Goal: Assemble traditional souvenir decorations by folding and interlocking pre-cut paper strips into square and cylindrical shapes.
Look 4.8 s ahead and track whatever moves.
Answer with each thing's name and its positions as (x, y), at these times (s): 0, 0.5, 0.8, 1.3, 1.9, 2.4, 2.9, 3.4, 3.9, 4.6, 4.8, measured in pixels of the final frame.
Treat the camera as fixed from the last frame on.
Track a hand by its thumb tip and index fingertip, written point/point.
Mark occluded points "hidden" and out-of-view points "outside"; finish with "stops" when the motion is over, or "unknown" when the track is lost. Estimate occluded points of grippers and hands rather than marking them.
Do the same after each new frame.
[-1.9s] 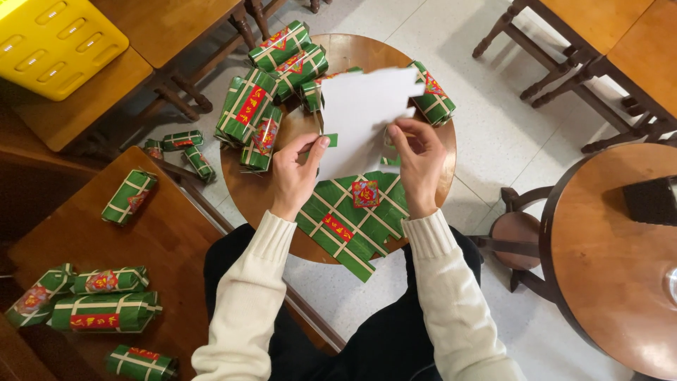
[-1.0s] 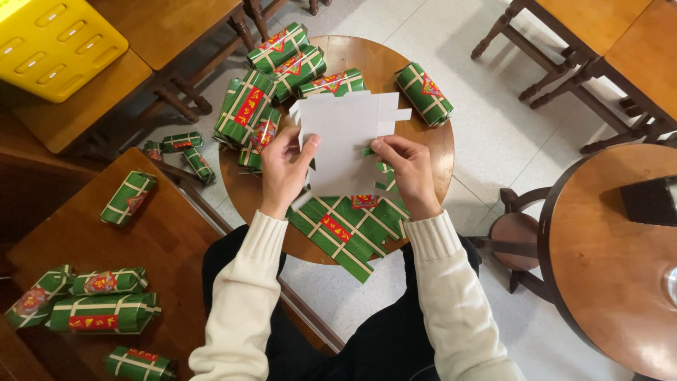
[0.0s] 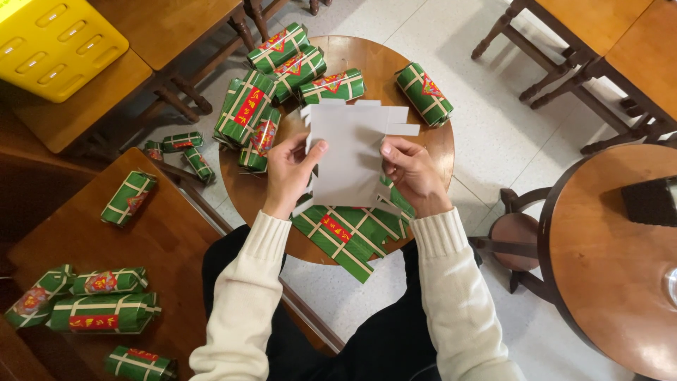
green and white pre-cut paper wrapper with tabs: (347, 153) (349, 154) (348, 147) (355, 154) (357, 132) (362, 150) (375, 170) (369, 171) (345, 157) (340, 130) (348, 136)
left hand: (330, 144)/(323, 137) (329, 145)/(322, 143) (329, 143)/(324, 143) (333, 149)/(331, 150) (324, 158)/(290, 119) (340, 160)/(341, 154) (291, 141)/(328, 147) (328, 153)/(326, 146) (292, 135)/(291, 132) (286, 131)/(279, 114) (296, 136)/(290, 119)
right hand: (382, 146)/(381, 147) (374, 140)/(378, 142) (387, 130)/(398, 127) (390, 130)/(384, 135) (400, 139)/(399, 137) (355, 155)/(358, 139) (348, 164)/(332, 153) (343, 163)/(329, 153) (392, 149)/(388, 141) (406, 139)/(426, 111) (400, 143)/(406, 134)

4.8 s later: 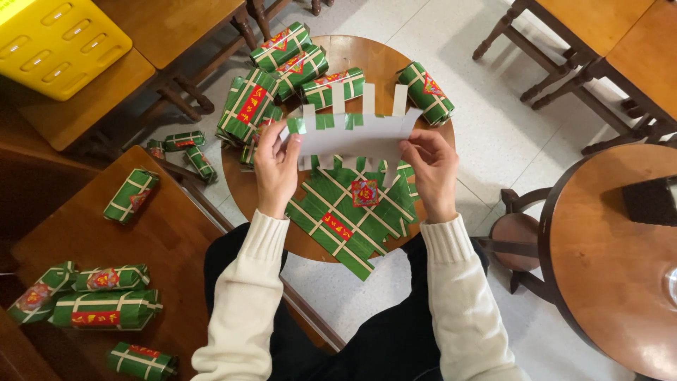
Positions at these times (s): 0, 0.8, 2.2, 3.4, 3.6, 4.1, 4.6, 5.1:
green and white pre-cut paper wrapper with tabs: (349, 135) (355, 160) (354, 164) (350, 163) (345, 158) (348, 159) (345, 156) (353, 152)
left hand: (298, 135)/(291, 118) (325, 183)/(333, 156) (332, 192)/(333, 152) (345, 190)/(337, 144) (343, 179)/(330, 138) (337, 185)/(329, 144) (343, 175)/(329, 139) (349, 172)/(350, 160)
right hand: (401, 143)/(407, 134) (374, 181)/(388, 163) (371, 196)/(368, 146) (349, 184)/(362, 150) (346, 186)/(355, 144) (360, 174)/(359, 146) (349, 174)/(365, 149) (356, 162)/(372, 134)

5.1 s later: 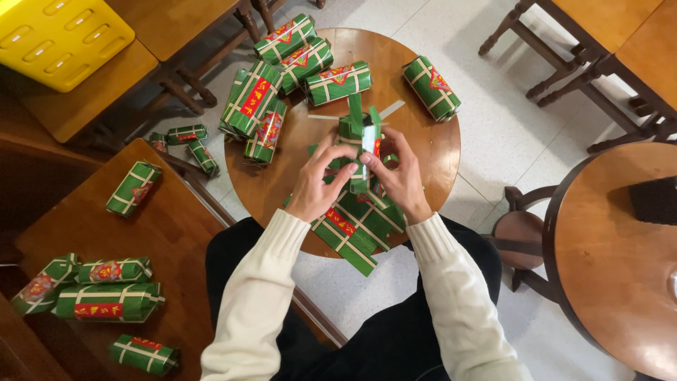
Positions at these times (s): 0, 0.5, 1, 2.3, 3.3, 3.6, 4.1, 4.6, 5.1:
green and white pre-cut paper wrapper with tabs: (359, 145) (356, 150) (354, 148) (352, 139) (355, 152) (358, 157) (344, 140) (350, 133) (357, 133)
left hand: (355, 166)/(356, 153) (349, 167)/(357, 138) (348, 169)/(357, 139) (347, 168)/(337, 131) (340, 172)/(341, 141) (346, 174)/(347, 144) (351, 173)/(330, 134) (363, 158)/(328, 129) (359, 161)/(330, 143)
right hand: (362, 155)/(378, 127) (361, 157)/(374, 132) (355, 153)/(373, 130) (351, 166)/(369, 124) (376, 169)/(378, 163) (380, 162)/(395, 127) (423, 144)/(401, 124) (349, 152)/(371, 135) (365, 149)/(372, 147)

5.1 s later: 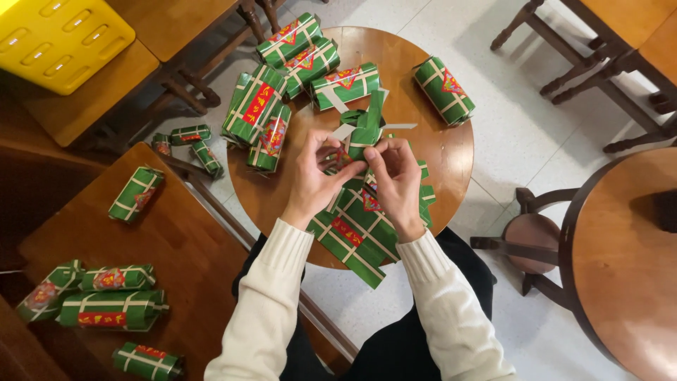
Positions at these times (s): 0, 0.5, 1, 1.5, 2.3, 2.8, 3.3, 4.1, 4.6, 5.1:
green and white pre-cut paper wrapper with tabs: (363, 135) (353, 141) (363, 143) (359, 144) (366, 135) (361, 155) (362, 148) (367, 150) (349, 129) (349, 129)
left hand: (365, 165)/(335, 146) (362, 159)/(328, 139) (368, 168)/(360, 124) (361, 176)/(353, 126) (365, 159)/(355, 130) (361, 165)/(345, 125) (363, 165)/(345, 126) (360, 166)/(350, 119) (362, 156)/(358, 133) (361, 157)/(361, 135)
right hand: (371, 152)/(378, 151) (365, 153)/(373, 129) (378, 151)/(386, 125) (370, 154)/(381, 126) (369, 160)/(391, 132) (375, 158)/(382, 136) (374, 161)/(382, 137) (365, 170)/(387, 136) (382, 180)/(392, 170) (386, 177)/(389, 172)

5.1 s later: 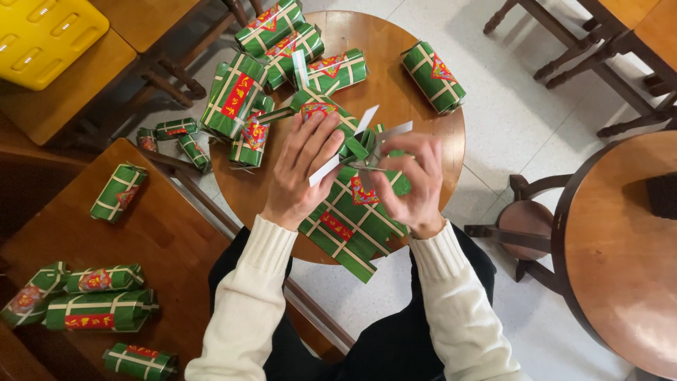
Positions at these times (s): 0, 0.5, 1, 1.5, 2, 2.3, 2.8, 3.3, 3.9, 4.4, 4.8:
green and white pre-cut paper wrapper with tabs: (332, 124) (337, 125) (344, 134) (341, 128) (355, 138) (352, 141) (358, 144) (348, 132) (362, 142) (361, 152) (359, 171)
left hand: (347, 153)/(345, 130) (356, 157)/(353, 131) (352, 155)/(344, 120) (357, 156)/(362, 132) (368, 168)/(376, 142) (360, 165)/(365, 133) (365, 172)/(381, 144) (360, 163)/(360, 133) (364, 160)/(357, 133) (366, 170)/(345, 133) (379, 195)/(352, 152)
right hand: (373, 173)/(376, 167) (371, 170)/(368, 164) (357, 190)/(342, 168) (367, 162)/(384, 125) (403, 136)/(420, 125) (396, 138)/(401, 133) (384, 156)/(394, 147) (389, 166)/(382, 157) (385, 169)/(381, 142) (402, 181)/(386, 163) (397, 177)/(366, 176)

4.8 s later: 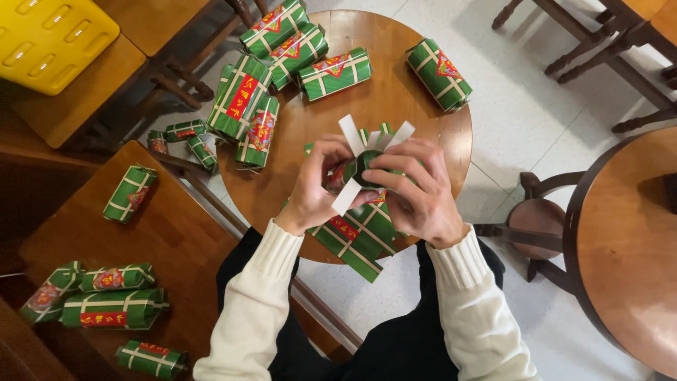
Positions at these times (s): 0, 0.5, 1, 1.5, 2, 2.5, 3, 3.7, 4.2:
green and white pre-cut paper wrapper with tabs: (358, 171) (349, 159) (349, 159) (352, 157) (349, 162) (350, 174) (355, 194) (347, 161) (340, 136)
left hand: (378, 195)/(350, 153) (361, 186)/(330, 138) (360, 174)/(333, 140) (361, 179)/(336, 146) (344, 165)/(336, 141) (351, 179)/(357, 139) (344, 159)/(358, 147) (359, 176)/(350, 140) (348, 164)/(326, 128)
right hand: (396, 177)/(363, 176) (390, 165)/(389, 148) (362, 169)/(378, 139) (368, 171)/(373, 147) (366, 174)/(369, 154) (365, 185)/(391, 120) (371, 175)/(391, 115) (388, 146)/(376, 138) (366, 158)/(368, 153)

